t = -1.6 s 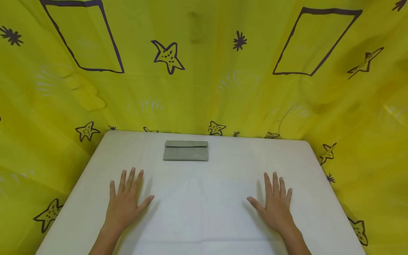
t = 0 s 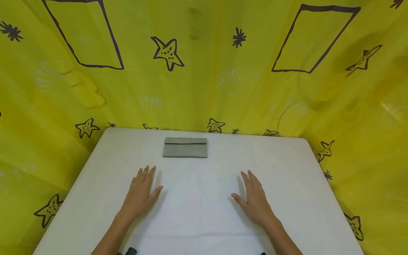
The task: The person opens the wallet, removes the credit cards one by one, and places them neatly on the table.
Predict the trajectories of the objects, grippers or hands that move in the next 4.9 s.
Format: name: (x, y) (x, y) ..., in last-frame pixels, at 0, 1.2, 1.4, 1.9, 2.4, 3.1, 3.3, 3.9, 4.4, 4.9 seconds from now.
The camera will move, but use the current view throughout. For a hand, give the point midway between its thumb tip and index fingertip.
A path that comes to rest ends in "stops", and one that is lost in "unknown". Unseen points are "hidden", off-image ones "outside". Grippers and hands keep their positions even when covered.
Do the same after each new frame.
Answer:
left hand: (160, 178) (169, 167) (168, 165) (167, 161) (167, 159) (166, 152) (167, 150) (169, 145) stops
right hand: (240, 183) (226, 175) (223, 173) (219, 168) (215, 168) (205, 162) (202, 160) (198, 153) (196, 147) (194, 145)

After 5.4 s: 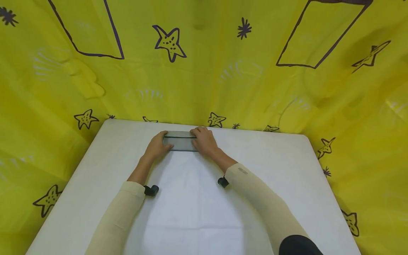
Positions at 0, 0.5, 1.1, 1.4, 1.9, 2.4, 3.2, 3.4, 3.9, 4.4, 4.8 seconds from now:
grey folding wallet: (186, 141) (186, 141) (188, 143) (188, 145) (187, 144) (186, 144) (188, 143) (188, 143) (187, 144) (187, 148) (186, 152)
right hand: (194, 136) (194, 136) (195, 137) (195, 138) (195, 136) (195, 134) (199, 130) (199, 130) (204, 130) (208, 131) (209, 131)

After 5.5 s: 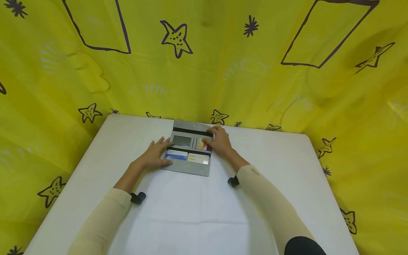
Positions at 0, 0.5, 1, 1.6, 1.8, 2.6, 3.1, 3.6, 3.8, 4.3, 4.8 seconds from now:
right hand: (207, 135) (208, 135) (210, 136) (209, 137) (206, 139) (186, 158) (181, 160) stops

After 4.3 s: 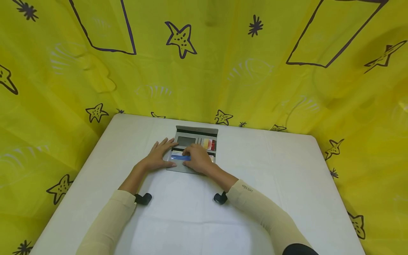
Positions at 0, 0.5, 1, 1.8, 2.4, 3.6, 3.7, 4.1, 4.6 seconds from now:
blue credit card: (181, 158) (180, 157) (180, 157) (180, 156) (182, 154) (181, 153) (182, 153) (184, 150) (190, 148)
right hand: (185, 159) (185, 160) (187, 157) (187, 153) (188, 150) (187, 149) (188, 148) (190, 145) (196, 142)

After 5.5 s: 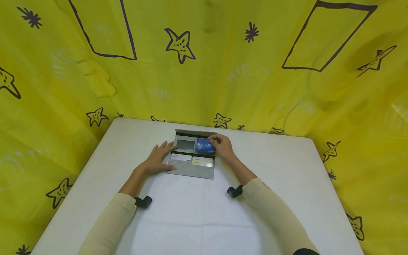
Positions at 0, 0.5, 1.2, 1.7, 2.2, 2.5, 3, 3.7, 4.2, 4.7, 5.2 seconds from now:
blue credit card: (206, 146) (214, 145) (221, 144) (224, 144) stops
right hand: (213, 140) (221, 140) (229, 139) (232, 139) (233, 139) (231, 142) stops

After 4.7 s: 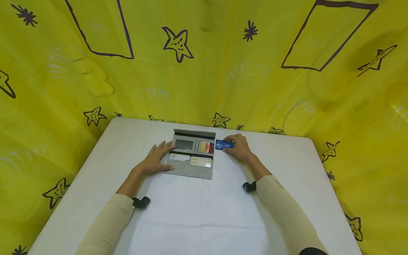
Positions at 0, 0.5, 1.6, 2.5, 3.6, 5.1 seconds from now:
right hand: (227, 145) (229, 143) (213, 156) (206, 163) (204, 164) (207, 154)

